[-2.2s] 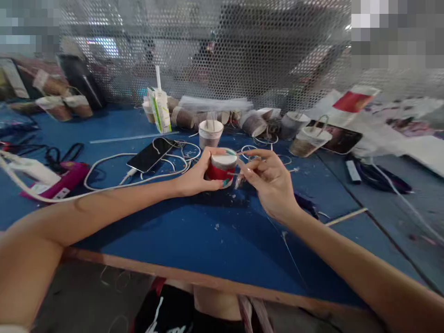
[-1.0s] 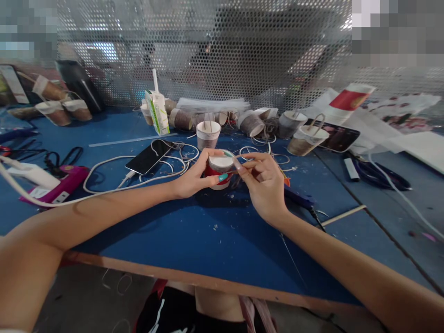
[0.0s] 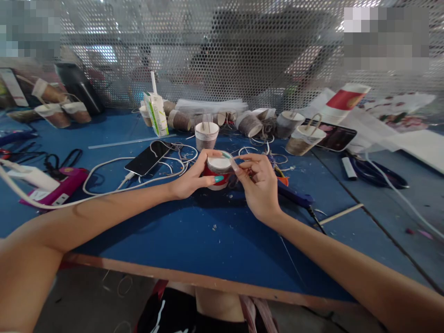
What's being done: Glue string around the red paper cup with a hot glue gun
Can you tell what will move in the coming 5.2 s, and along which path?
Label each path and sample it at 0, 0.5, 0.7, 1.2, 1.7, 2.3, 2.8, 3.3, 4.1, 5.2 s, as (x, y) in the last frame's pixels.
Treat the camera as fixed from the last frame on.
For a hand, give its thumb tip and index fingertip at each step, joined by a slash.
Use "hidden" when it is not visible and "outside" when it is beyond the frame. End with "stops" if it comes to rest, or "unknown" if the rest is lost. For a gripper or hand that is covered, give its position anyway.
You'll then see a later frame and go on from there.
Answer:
jute string: (233, 176) (233, 175) (233, 175) (232, 176) (233, 176) (234, 179) (232, 176) (233, 180) (231, 184) (228, 152)
left hand: (219, 180)/(220, 156) (215, 174)/(220, 156) (221, 181)/(220, 157) (220, 180)/(217, 158) (221, 177)/(217, 159) (216, 180)/(218, 158) (213, 177)/(218, 159) (209, 179)/(218, 158) (225, 197)/(216, 153) (219, 175)/(219, 156)
right hand: (234, 164)/(237, 163) (234, 163)/(237, 165) (235, 163)/(237, 165) (234, 165)/(236, 161) (234, 166)/(236, 160) (226, 187)/(233, 152) (228, 182)/(226, 155) (225, 185)/(224, 155) (233, 185)/(227, 154) (221, 192)/(246, 141)

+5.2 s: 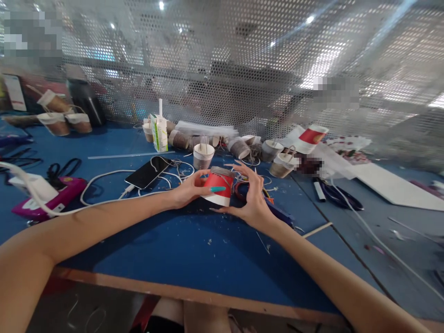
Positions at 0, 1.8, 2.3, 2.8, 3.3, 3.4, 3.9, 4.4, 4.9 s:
red paper cup: (219, 187) (194, 160) (202, 168) (208, 173) (207, 173) (207, 172) (210, 175) (215, 173) (216, 173)
blue hot glue gun: (276, 213) (303, 178) (297, 180) (294, 180) (290, 179) (290, 179) (298, 181) (281, 190) (265, 197)
jute string: (222, 172) (210, 190) (212, 192) stops
left hand: (215, 192)/(214, 174) (189, 160)/(205, 161) (193, 161)/(213, 167) (198, 163)/(216, 170) (197, 164)/(210, 172) (195, 162)/(208, 170) (198, 164)/(208, 163) (210, 170)/(209, 161) (216, 190)/(213, 161)
right hand: (215, 207)/(238, 165) (290, 179)/(289, 185) (287, 175)/(288, 188) unknown

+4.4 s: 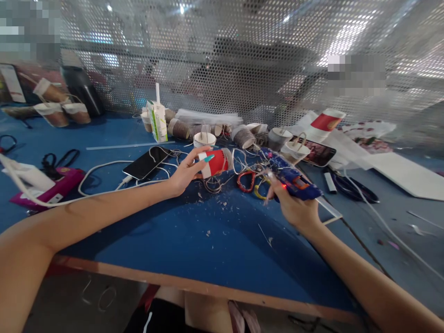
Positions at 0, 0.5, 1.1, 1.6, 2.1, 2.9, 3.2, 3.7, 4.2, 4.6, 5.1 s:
blue hot glue gun: (288, 180) (270, 188) (265, 189) (264, 193) (264, 194) (266, 196) (267, 197) (268, 198) stops
left hand: (210, 160)/(209, 150) (216, 180)/(213, 150) (216, 182)/(215, 152) (215, 182)/(212, 156) (217, 181)/(213, 156) (217, 177)/(212, 152) (216, 176)/(211, 152) (214, 173)/(210, 151) (213, 167)/(210, 152) (210, 164)/(207, 154) (209, 161)/(207, 158)

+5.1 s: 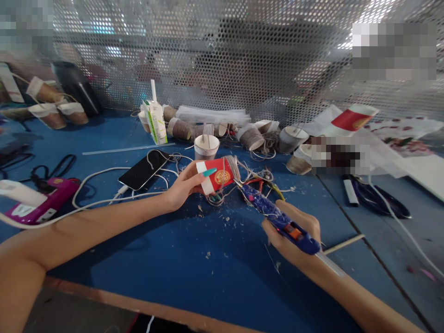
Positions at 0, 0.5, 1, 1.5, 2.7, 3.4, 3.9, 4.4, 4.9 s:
red paper cup: (217, 175) (217, 175) (216, 174) (216, 173) (216, 173) (211, 167) (215, 168) (221, 172) (224, 178)
blue hot glue gun: (280, 219) (280, 219) (280, 219) (280, 219) (278, 220) (275, 209) (281, 197) (287, 186) (287, 186)
jute string: (216, 199) (216, 199) (216, 199) (216, 198) (216, 198) (215, 194) (215, 195) (236, 162) (239, 182)
left hand: (209, 173)/(208, 167) (206, 171)/(211, 165) (206, 168)/(212, 165) (203, 165)/(213, 168) (201, 161)/(216, 168) (196, 157)/(211, 168) (202, 170)/(204, 162) (204, 168)/(219, 173) (205, 171)/(224, 176)
right hand: (266, 214)/(284, 230) (266, 215)/(283, 231) (266, 215)/(283, 231) (266, 215)/(283, 232) (267, 215)/(284, 231) (269, 211)/(285, 223) (269, 203)/(291, 191) (230, 232)/(227, 222) (280, 197)/(271, 213)

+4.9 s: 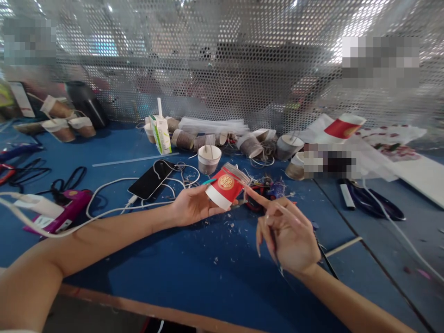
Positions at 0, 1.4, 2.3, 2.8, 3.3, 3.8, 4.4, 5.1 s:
red paper cup: (227, 187) (220, 192) (225, 198) (222, 196) (223, 199) (223, 199) (222, 199) (231, 202)
jute string: (241, 191) (237, 191) (231, 200) (243, 192) (232, 202) (240, 199) (241, 198) (241, 184)
left hand: (210, 181)/(227, 184) (228, 213)/(214, 186) (227, 223)/(220, 190) (220, 210)/(221, 184) (223, 219)/(228, 196) (218, 214)/(229, 196) (214, 211)/(232, 200) (220, 207)/(231, 203)
right hand: (279, 205)/(271, 219) (277, 210)/(253, 213) (260, 222)/(252, 240) (290, 200)/(277, 225) (267, 225)/(255, 236) (290, 193)/(285, 210) (285, 193)/(282, 212) (232, 229)/(256, 186)

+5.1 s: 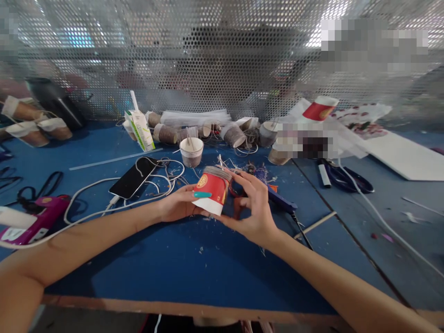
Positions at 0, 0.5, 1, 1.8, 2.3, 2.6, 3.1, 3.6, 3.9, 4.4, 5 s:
red paper cup: (212, 191) (205, 178) (198, 165) (208, 175) (195, 163) (179, 172) (200, 171) (201, 170) (202, 172) (205, 172) (204, 178)
blue hot glue gun: (277, 199) (277, 199) (281, 190) (286, 175) (290, 175) (291, 173) (288, 188) (278, 196) (278, 193) (276, 193) (270, 191)
jute string: (221, 172) (220, 191) (207, 189) (218, 191) (210, 189) (202, 193) (214, 190) (215, 191) (211, 191) (215, 194) (207, 195)
left hand: (200, 196)/(214, 192) (209, 201)/(200, 171) (180, 172)/(204, 175) (190, 176)/(206, 176) (178, 171)/(202, 167) (177, 175)/(200, 178) (176, 176)/(211, 171) (178, 174)/(212, 168) (180, 172)/(219, 174) (182, 173)/(219, 174) (183, 172)/(215, 178)

